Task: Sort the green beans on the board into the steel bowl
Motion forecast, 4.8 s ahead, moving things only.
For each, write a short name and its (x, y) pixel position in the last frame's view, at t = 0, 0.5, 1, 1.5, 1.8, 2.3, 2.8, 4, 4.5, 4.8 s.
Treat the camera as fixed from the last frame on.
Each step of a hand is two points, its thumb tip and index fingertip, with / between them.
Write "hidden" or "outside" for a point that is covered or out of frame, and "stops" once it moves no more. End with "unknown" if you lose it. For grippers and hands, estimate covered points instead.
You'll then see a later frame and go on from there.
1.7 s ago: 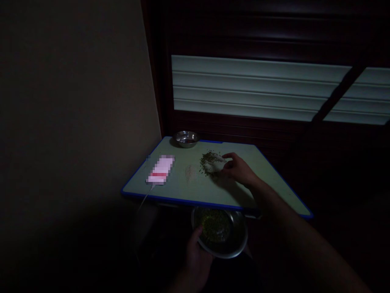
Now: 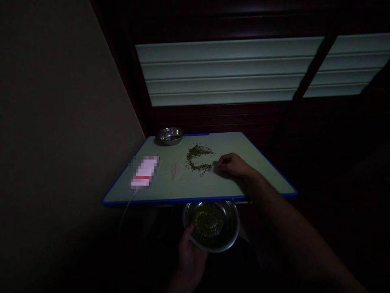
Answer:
small clear plastic scraper: (215, 166) (209, 174) (196, 180) (184, 179) (185, 179) (203, 162) (210, 165) (206, 167) stops
right hand: (219, 168)/(219, 168) (215, 176)/(217, 177) (200, 186)/(198, 176) (187, 181)/(189, 172) (188, 178)/(190, 170) (207, 170)/(209, 164) (212, 169)/(215, 170) stops

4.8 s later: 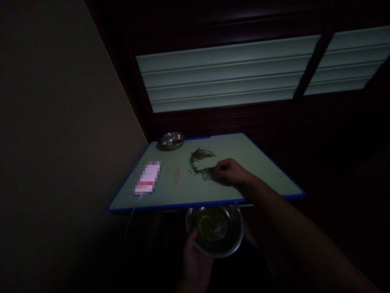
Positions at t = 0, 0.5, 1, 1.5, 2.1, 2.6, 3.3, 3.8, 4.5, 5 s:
small clear plastic scraper: (210, 172) (209, 172) (208, 172) (207, 171) (206, 171) (203, 170) (204, 171) (201, 179) (202, 194) (198, 194)
right hand: (214, 175)/(216, 175) (214, 175)/(215, 176) (212, 175)/(214, 177) (212, 173)/(213, 175) (210, 171)/(212, 174) (208, 172)/(210, 174) (209, 176)/(209, 177) (207, 182)/(201, 176) (209, 199)/(203, 191) (205, 197)/(198, 189)

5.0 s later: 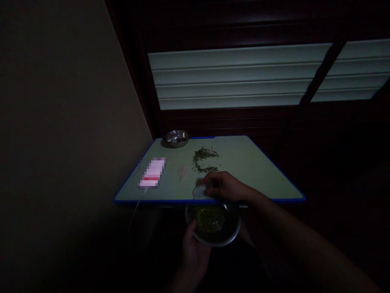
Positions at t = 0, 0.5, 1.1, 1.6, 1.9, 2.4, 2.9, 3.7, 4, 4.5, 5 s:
small clear plastic scraper: (200, 191) (213, 176) (217, 172) (216, 172) (214, 172) (211, 174) (209, 176) (193, 177) (196, 177) (198, 173) (223, 166)
right hand: (208, 195)/(201, 186) (220, 181)/(218, 178) (223, 175)/(222, 176) (219, 174)/(218, 174) (218, 176)/(217, 176) (216, 179)/(216, 179) (214, 179)/(215, 182) (197, 182)/(198, 183) (198, 180)/(199, 179) (203, 176)/(202, 174) (228, 166)/(226, 167)

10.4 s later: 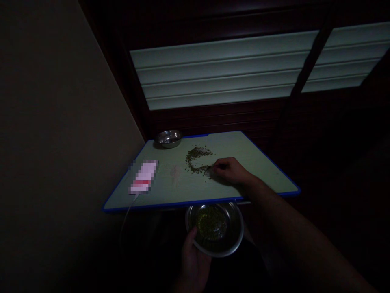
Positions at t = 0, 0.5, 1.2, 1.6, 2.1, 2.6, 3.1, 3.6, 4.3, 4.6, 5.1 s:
small clear plastic scraper: (209, 170) (211, 167) (210, 168) (208, 168) (207, 168) (203, 169) (202, 169) (200, 170) (205, 168) (202, 171) (204, 171)
right hand: (214, 171)/(214, 173) (216, 168)/(214, 170) (214, 167)/(213, 170) (213, 167)/(212, 170) (211, 168)/(209, 170) (209, 169)/(207, 171) (207, 169)/(204, 170) (206, 171)/(205, 172) (209, 171)/(209, 167) (207, 173)/(206, 168) (211, 168)/(208, 168)

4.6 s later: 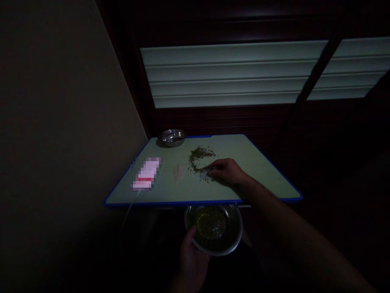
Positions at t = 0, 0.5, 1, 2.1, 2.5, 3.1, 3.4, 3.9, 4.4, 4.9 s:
small clear plastic scraper: (204, 172) (206, 172) (204, 179) (206, 194) (203, 193) (208, 194) (207, 172) (218, 160) (216, 165) (214, 168)
right hand: (209, 174)/(208, 169) (213, 169)/(210, 169) (207, 177)/(205, 175) (210, 193)/(207, 190) (209, 191)/(205, 189) (212, 193)/(210, 191) (212, 174)/(213, 173) (224, 161)/(223, 161) (220, 166)/(218, 166) (218, 169)/(217, 170)

